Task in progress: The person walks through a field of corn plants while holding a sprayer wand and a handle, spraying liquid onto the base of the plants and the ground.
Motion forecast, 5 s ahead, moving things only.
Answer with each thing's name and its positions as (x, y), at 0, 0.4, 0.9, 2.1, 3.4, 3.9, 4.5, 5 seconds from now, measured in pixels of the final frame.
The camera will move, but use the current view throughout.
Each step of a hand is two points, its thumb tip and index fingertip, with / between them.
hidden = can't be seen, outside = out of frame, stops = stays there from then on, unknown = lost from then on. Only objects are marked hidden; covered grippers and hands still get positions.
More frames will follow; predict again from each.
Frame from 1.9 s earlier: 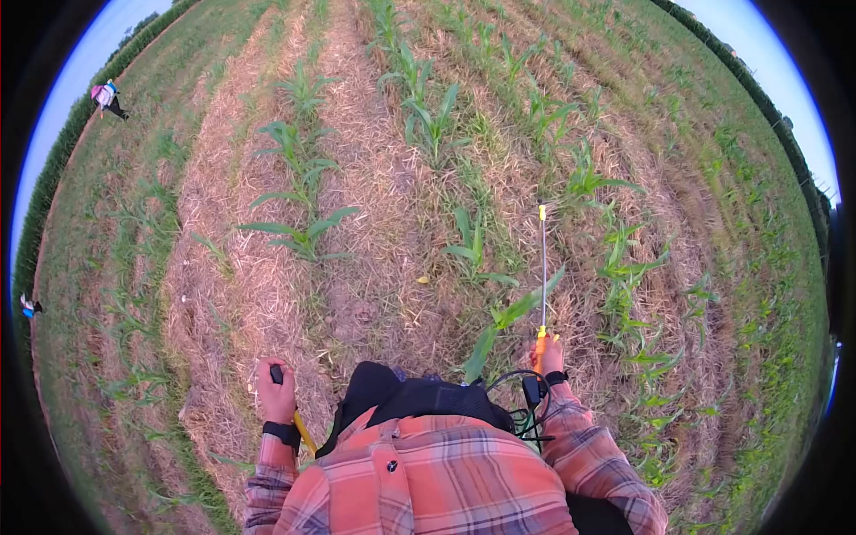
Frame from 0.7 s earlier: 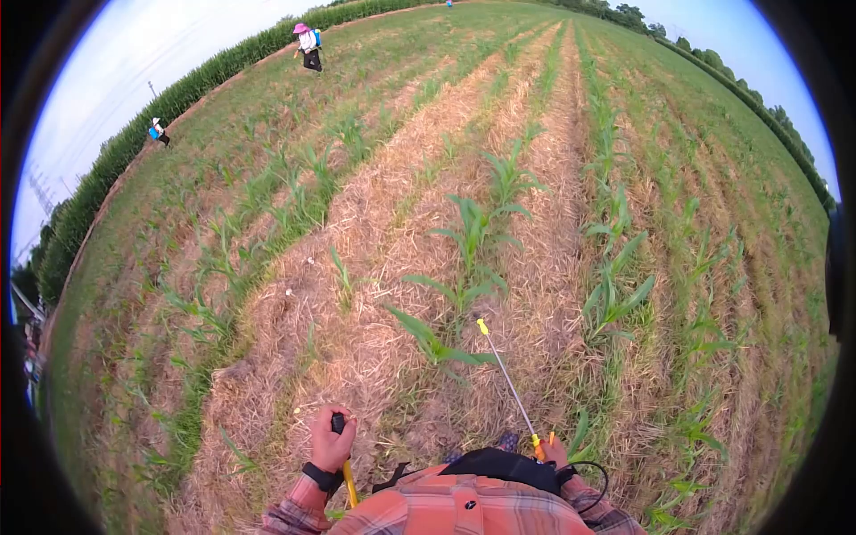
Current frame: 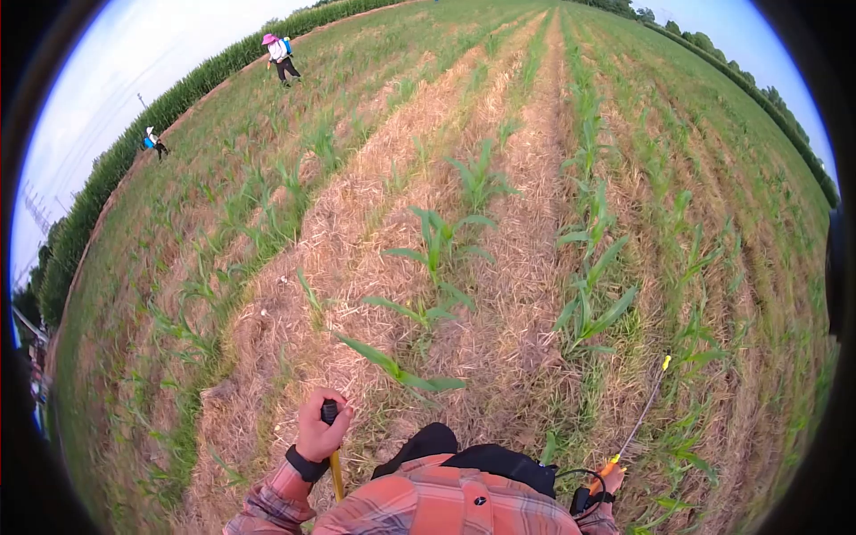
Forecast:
metal sprayer wand with yellow nozzle and orange grip: (638, 424) (607, 358) (464, 289) (656, 258) (537, 155) (601, 157) (600, 143) (548, 116)
yellow pump lever with black grip: (333, 447) (384, 356) (347, 303) (472, 213) (480, 134) (509, 122) (499, 111) (489, 101)
left hand: (350, 410)/(341, 404) (401, 328)/(398, 324) (357, 283)/(353, 277) (479, 194)/(476, 191) (480, 126)/(478, 122) (509, 117)/(508, 113) (500, 107)/(499, 104) (490, 99)/(489, 96)
right hand: (621, 462)/(613, 465) (599, 405)/(593, 410) (507, 332)/(507, 337) (651, 288)/(642, 294) (562, 175)/(563, 179) (615, 174)/(606, 179) (608, 156)/(600, 160) (564, 126)/(563, 129)

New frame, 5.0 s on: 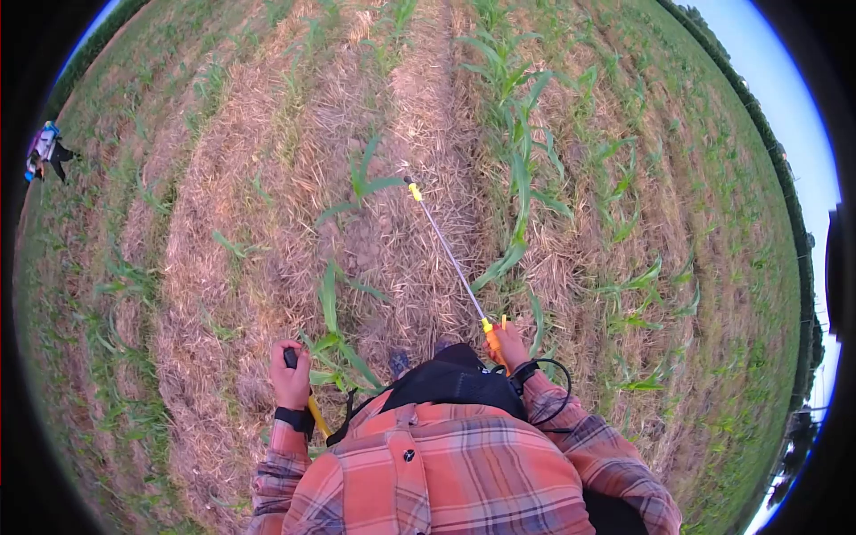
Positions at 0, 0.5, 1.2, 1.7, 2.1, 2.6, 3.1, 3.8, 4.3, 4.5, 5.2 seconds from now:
metal sprayer wand with yellow nozzle and orange grip: (457, 267) (476, 204) (514, 156) (488, 114) (479, 99) (502, 77) (521, 64) (472, 30) (463, 23) (503, 27) (499, 22)
yellow pump lever with black grip: (306, 393) (328, 299) (370, 184) (344, 139) (349, 114) (398, 59) (400, 49) (364, 26) (384, 6) (403, 1) outside
left hand: (303, 353)/(297, 348) (327, 259)/(323, 252) (372, 158)/(369, 150) (347, 119)/(344, 115) (349, 99)/(347, 94) (395, 47)/(394, 43) (398, 40)/(397, 36) (364, 22)/(362, 19) (383, 3)/(381, 0) outside outside
right hand: (498, 326)/(494, 330) (511, 255)/(506, 259) (540, 200)/(534, 204) (516, 152)/(511, 155) (507, 130)/(503, 133) (525, 106)/(521, 109) (543, 89)/(532, 93) (497, 45)/(485, 52) (491, 37)/(483, 46) (520, 41)/(511, 46) (513, 33)/(505, 37)

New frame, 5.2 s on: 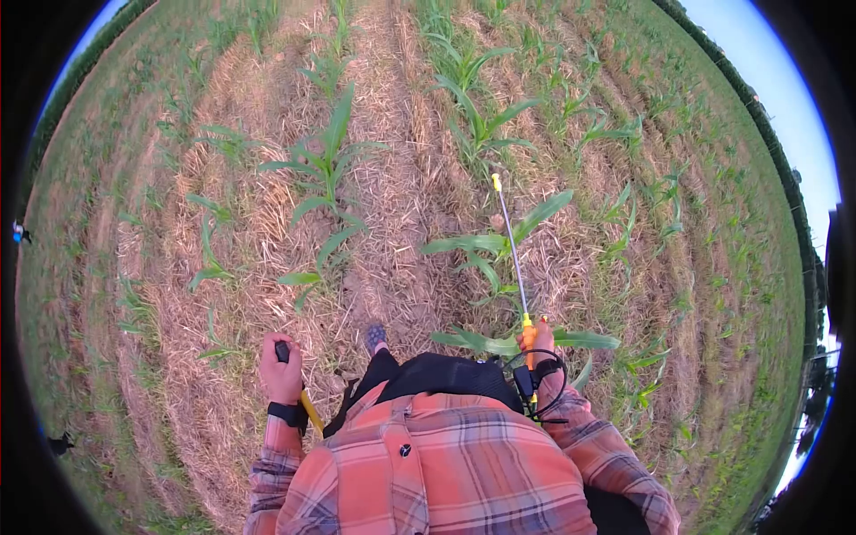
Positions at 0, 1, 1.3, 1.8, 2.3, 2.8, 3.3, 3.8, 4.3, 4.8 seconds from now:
metal sprayer wand with yellow nozzle and orange grip: (516, 265) (396, 172) (440, 144) (519, 137) (462, 95) (377, 78) (455, 48) (486, 44) (387, 20) (377, 16)
yellow pump lever with black grip: (300, 388) (248, 291) (279, 234) (313, 174) (278, 130) (268, 112) (323, 49) (331, 34) (309, 21) (311, 7)
left hand: (293, 345)/(287, 342) (248, 259)/(242, 256) (281, 204)/(276, 200) (317, 150)/(314, 145) (283, 113)/(280, 110) (273, 100)/(270, 97) (326, 42)/(324, 38) (332, 28)/(330, 25) (311, 18)/(309, 16) (313, 5)/(311, 3)
right hand: (545, 318)/(528, 326) (454, 214)/(444, 236) (489, 194)/(475, 212) (544, 185)/(529, 196) (491, 129)/(478, 142) (413, 94)/(411, 104) (466, 74)/(466, 77) (484, 63)/(486, 67) (407, 31)/(410, 33) (395, 24)/(398, 27)

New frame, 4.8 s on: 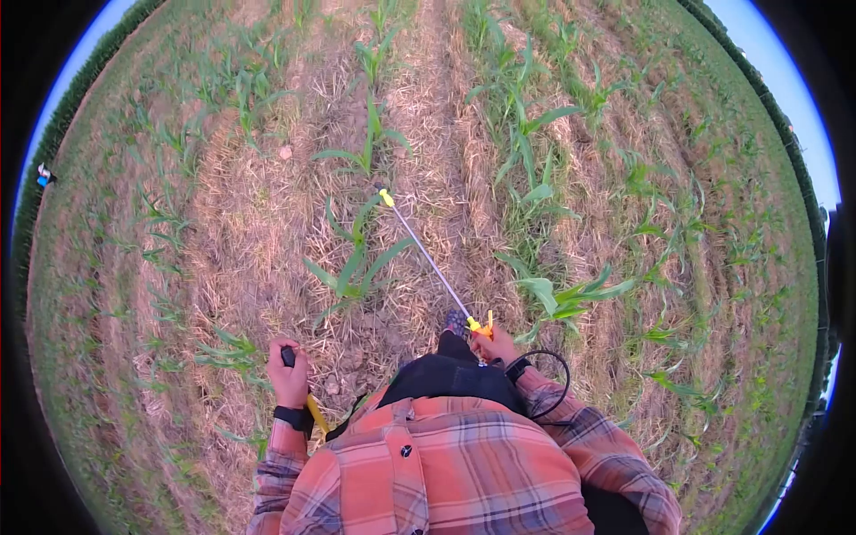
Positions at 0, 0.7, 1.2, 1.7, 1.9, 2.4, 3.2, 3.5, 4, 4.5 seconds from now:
metal sprayer wand with yellow nozzle and orange grip: (439, 273) (573, 200) (462, 134) (440, 101) (480, 89) (544, 85) (424, 42) (436, 32) (493, 18) (480, 8)
yellow pump lever with black grip: (304, 391) (335, 256) (304, 168) (322, 112) (351, 87) (372, 61) (351, 31) (361, 12) outside outside
left hand: (302, 353)/(296, 349) (337, 218)/(332, 211) (312, 145)/(308, 138) (327, 96)/(324, 91) (354, 73)/(352, 68) (373, 50)/(371, 46) (353, 26)/(351, 23) (361, 7)/(360, 5) outside outside
right hand: (475, 334)/(479, 334) (569, 244)/(565, 252) (482, 178)/(484, 189) (467, 136)/(468, 144) (497, 122)/(497, 130) (544, 110)/(541, 116) (452, 57)/(455, 64) (458, 49)/(461, 56) (497, 32)/(496, 37) (482, 18)/(483, 22)

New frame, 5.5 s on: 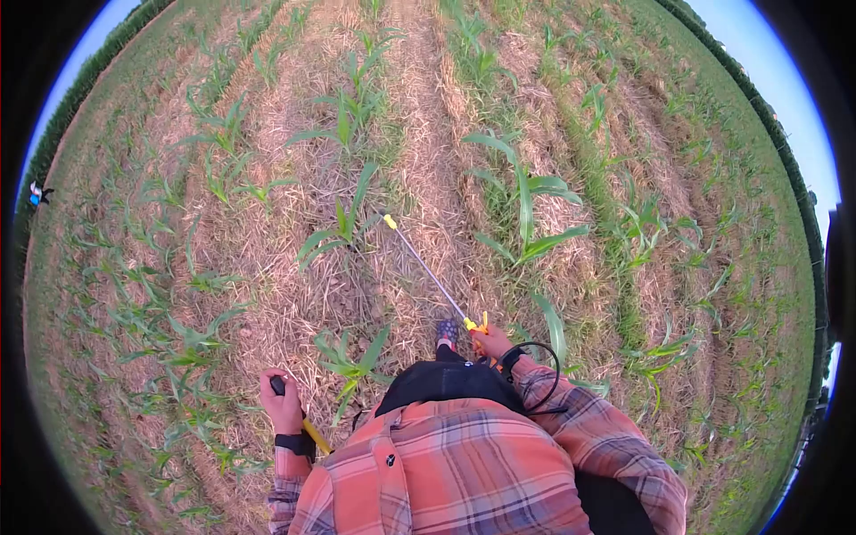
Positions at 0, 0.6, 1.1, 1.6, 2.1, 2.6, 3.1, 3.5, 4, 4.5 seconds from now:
metal sprayer wand with yellow nozzle and orange grip: (439, 285) (538, 199) (462, 156) (406, 114) (483, 86) (487, 74) (414, 45) (408, 39) (466, 21) (444, 12)
yellow pump lever with black grip: (300, 415) (328, 285) (304, 194) (291, 130) (357, 72) (357, 51) (343, 31) (348, 19) outside outside
left hand: (291, 380)/(284, 377) (321, 248)/(318, 242) (305, 171)/(301, 165) (302, 119)/(298, 117) (358, 63)/(358, 58) (359, 45)/(358, 41) (346, 28)/(344, 26) (348, 16)/(347, 13) outside outside
right hand: (471, 332)/(474, 336) (540, 239)/(540, 246) (482, 195)/(486, 202) (446, 139)/(449, 146) (502, 110)/(504, 117) (495, 93)/(496, 99) (437, 55)/(440, 61) (432, 48)/(436, 53) (473, 31)/(474, 36) (451, 19)/(452, 24)

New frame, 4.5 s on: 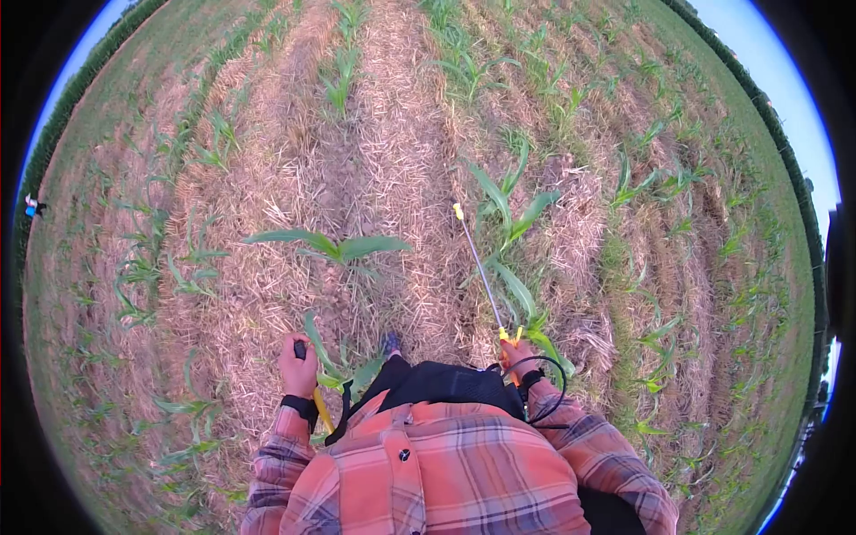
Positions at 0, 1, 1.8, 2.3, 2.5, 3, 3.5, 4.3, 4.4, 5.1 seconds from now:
metal sprayer wand with yellow nozzle and orange grip: (486, 281) (439, 169) (502, 124) (407, 79) (380, 72) (434, 46) (450, 41) (372, 18) (377, 14) (446, 4)
yellow pump lever with black grip: (313, 385) (307, 213) (318, 107) (310, 97) (311, 83) (342, 32) (345, 17) (331, 5) (332, 3) outside
left hand: (310, 347)/(306, 343) (306, 181)/(304, 177) (320, 92)/(319, 89) (313, 84)/(311, 82) (312, 74)/(311, 71) (343, 26)/(342, 24) (345, 13)/(345, 11) (332, 3)/(331, 2) (332, 0)/outside outside
right hand: (502, 341)/(503, 346) (468, 210)/(471, 216) (505, 153)/(506, 160) (430, 100)/(433, 106) (413, 85)/(417, 91) (447, 61)/(450, 67) (456, 52)/(458, 57) (396, 20)/(401, 25) (399, 17)/(402, 23) (448, 11)/(449, 14)

